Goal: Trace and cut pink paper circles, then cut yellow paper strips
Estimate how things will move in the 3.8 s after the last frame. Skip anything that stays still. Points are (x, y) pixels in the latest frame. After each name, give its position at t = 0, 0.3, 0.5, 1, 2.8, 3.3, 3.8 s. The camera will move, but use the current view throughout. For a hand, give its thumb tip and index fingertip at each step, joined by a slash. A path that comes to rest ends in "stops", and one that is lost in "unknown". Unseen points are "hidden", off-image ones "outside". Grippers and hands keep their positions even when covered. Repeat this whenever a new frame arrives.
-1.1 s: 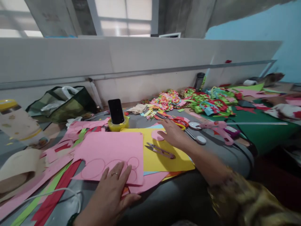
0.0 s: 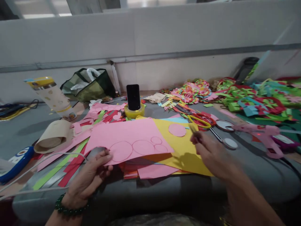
pink paper sheet with traced circles: (129, 144) (131, 146) (130, 148) (134, 149) (129, 150) (132, 150) (131, 151)
small metal thread snips: (196, 135) (184, 174) (171, 177) (168, 149) (159, 152) (161, 153) (161, 156)
right hand: (194, 141)/(190, 143) (181, 165)/(173, 174) (170, 168)/(164, 183) (155, 151)/(157, 156) (160, 150)/(158, 155) (163, 151)/(165, 160) (160, 154)/(159, 161)

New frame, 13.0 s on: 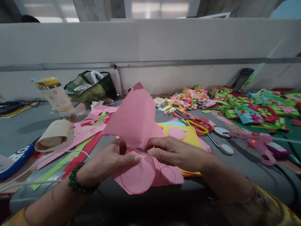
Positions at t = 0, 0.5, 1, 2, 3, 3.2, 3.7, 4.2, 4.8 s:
pink paper sheet with traced circles: (139, 129) (138, 131) (137, 134) (134, 139) (141, 152) (141, 156) (143, 155) stops
small metal thread snips: (145, 151) (143, 153) (138, 155) (141, 154) (146, 126) (135, 129) (134, 141) (135, 141) (147, 132)
pink paper circle with red outline: hidden hidden hidden hidden (128, 138) (123, 143) (127, 153) (127, 155) (127, 144)
right hand: (148, 152)/(150, 159) (147, 154)/(145, 159) (143, 157)/(142, 160) (137, 159)/(138, 162) (134, 135)/(139, 124) (133, 133)/(133, 134) (134, 138)/(143, 146) (135, 138)/(145, 146) (134, 141)/(137, 129)

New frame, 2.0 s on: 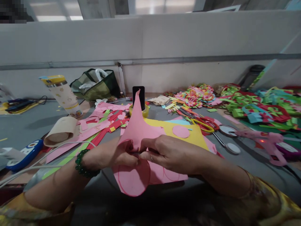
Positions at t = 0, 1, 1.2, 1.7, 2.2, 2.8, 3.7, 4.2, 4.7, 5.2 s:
pink paper sheet with traced circles: (141, 135) (148, 148) (148, 152) stops
small metal thread snips: (147, 151) (151, 123) (141, 126) (139, 138) (140, 138) (152, 129) (146, 141) (146, 143) (146, 144) (144, 145)
pink paper circle with red outline: hidden (133, 135) (128, 140) (132, 150) (133, 151) (133, 141) (134, 152) (134, 153) (133, 155) (133, 157)
left hand: (136, 163)/(129, 161) (129, 129)/(132, 127) (132, 132)/(133, 128) (137, 141)/(139, 133) (138, 143)/(140, 137) (138, 135)/(140, 134) (141, 142)/(142, 144) (141, 144)/(144, 144) (143, 145)/(147, 145) (143, 148)/(147, 151)
right hand: (142, 155)/(143, 158) (140, 132)/(144, 122) (138, 130)/(138, 131) (140, 135)/(148, 143) (141, 135)/(150, 143) (140, 138)/(142, 127) (148, 137)/(153, 148) (148, 138)/(152, 149) (147, 141)/(152, 151) (146, 141)/(151, 151)

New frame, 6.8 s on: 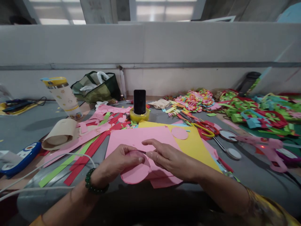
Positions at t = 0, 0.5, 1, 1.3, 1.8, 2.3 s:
small metal thread snips: (143, 153) (144, 153) (145, 151) (183, 163) (197, 159) (186, 123)
pink paper circle with red outline: (135, 167) (136, 169) (137, 172) (135, 155) (171, 170) (180, 136)
left hand: (146, 159)/(146, 163) (145, 164)/(149, 166) (146, 166)/(151, 170) (137, 147)/(140, 146) (174, 173)/(171, 155) (134, 129)/(129, 128)
right hand: (147, 151)/(141, 144) (148, 154)/(142, 146) (148, 149)/(142, 145) (185, 169)/(172, 163) (183, 172)/(188, 164) (184, 132)/(185, 129)

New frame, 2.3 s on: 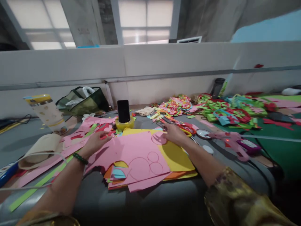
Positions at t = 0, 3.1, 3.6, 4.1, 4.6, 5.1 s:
pink paper sheet with traced circles: (132, 154) hidden (114, 155) (116, 154) (118, 155) (119, 154)
small metal thread snips: (163, 126) hidden (154, 156) (156, 155) (158, 157) (158, 158)

